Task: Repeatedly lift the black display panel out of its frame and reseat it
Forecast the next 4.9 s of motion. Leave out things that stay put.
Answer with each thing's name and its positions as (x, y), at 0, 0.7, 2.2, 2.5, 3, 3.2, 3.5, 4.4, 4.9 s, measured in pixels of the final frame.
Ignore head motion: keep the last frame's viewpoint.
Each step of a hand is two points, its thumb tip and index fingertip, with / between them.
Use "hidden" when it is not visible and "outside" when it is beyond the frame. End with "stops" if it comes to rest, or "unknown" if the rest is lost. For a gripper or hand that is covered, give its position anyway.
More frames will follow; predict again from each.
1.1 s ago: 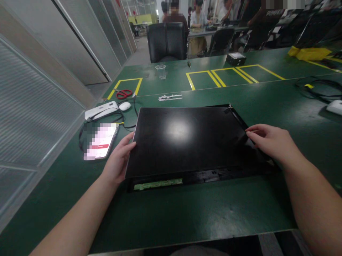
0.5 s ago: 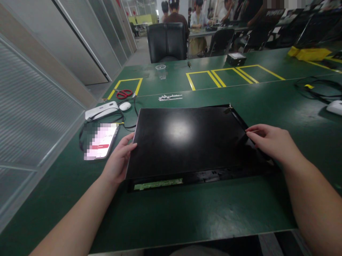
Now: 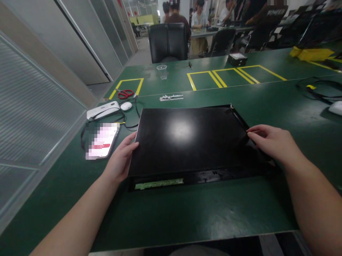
left hand: (142, 144)/(142, 131) (143, 144)/(143, 134) (150, 150)/(146, 143) (149, 150)/(146, 143) (149, 150)/(145, 141) (149, 150)/(146, 141) (149, 150)/(148, 143) (150, 176)/(156, 170) (151, 174)/(162, 173)

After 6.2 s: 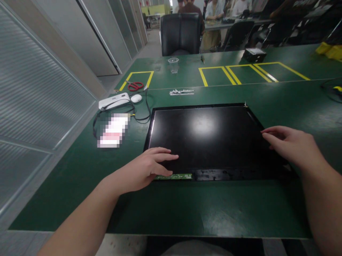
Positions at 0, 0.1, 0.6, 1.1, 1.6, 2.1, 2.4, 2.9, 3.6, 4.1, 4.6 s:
left hand: (157, 169)/(174, 179) (157, 169)/(174, 179) (158, 169)/(173, 179) (159, 169)/(172, 179) (158, 154)/(165, 146) (151, 142)/(149, 138) (151, 141)/(154, 138) (147, 135)/(148, 124) (155, 138)/(146, 124) (155, 135)/(150, 126) (155, 139)/(152, 126)
right hand: (261, 135)/(262, 135) (261, 135)/(261, 135) (263, 134)/(262, 135) (266, 134)/(265, 136) (271, 131)/(269, 131) (267, 135)/(267, 134) (265, 134)/(265, 133) (261, 136)/(264, 132) stops

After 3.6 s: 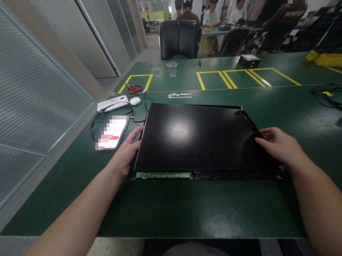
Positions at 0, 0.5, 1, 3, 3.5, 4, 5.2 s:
black display panel: (201, 137) (201, 137) (201, 137) hidden (336, 107) (331, 109) (291, 113)
left hand: (154, 140)/(145, 127) (153, 137)/(149, 128) (154, 141)/(151, 129) (157, 147)/(161, 135) (160, 158)/(166, 145) stops

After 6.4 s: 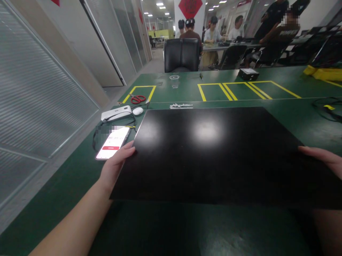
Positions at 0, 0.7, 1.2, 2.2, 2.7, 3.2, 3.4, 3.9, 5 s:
black display panel: (216, 148) (200, 131) (205, 140) (206, 144) stops
left hand: (138, 149)/(145, 135) (136, 141)/(139, 135) (149, 143)/(151, 137) (158, 158)/(150, 133) (158, 158)/(153, 135) (158, 159)/(153, 135) (158, 159)/(153, 136) (158, 160)/(155, 136) (158, 160)/(154, 139)
right hand: (297, 150)/(304, 148) (263, 147)/(268, 129) (265, 146)/(268, 134) (262, 149)/(264, 137) (261, 149)/(265, 139) unknown

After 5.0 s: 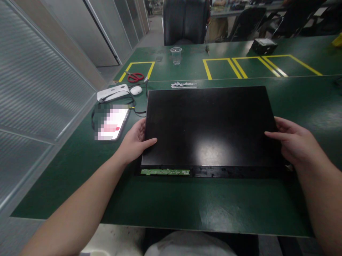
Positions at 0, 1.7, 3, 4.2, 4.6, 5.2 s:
black display panel: (208, 125) (207, 128) (207, 132) stops
left hand: (159, 140)/(155, 119) (157, 140)/(150, 122) (159, 141)/(152, 127) (159, 141)/(153, 126) (159, 141)/(153, 126) (153, 136)/(147, 126)
right hand: (261, 133)/(266, 118) (259, 135)/(263, 120) (259, 134)/(261, 123) (258, 131)/(258, 123) unknown

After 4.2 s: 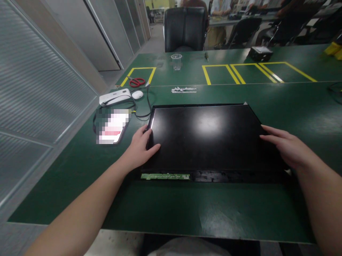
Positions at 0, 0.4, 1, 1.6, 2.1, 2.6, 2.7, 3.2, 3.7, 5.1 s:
black display panel: (205, 136) (205, 137) (205, 137) (205, 136) (205, 135) (204, 134) (204, 134) (203, 134) (201, 133) (199, 131)
left hand: (159, 144)/(154, 130) (159, 144)/(153, 130) (153, 140)/(148, 130) (150, 139)/(146, 132) (148, 135)/(153, 130) (145, 132)/(145, 121) (145, 132)/(145, 121) (149, 129)/(146, 121) (153, 135)/(146, 123) (149, 135)/(151, 122)

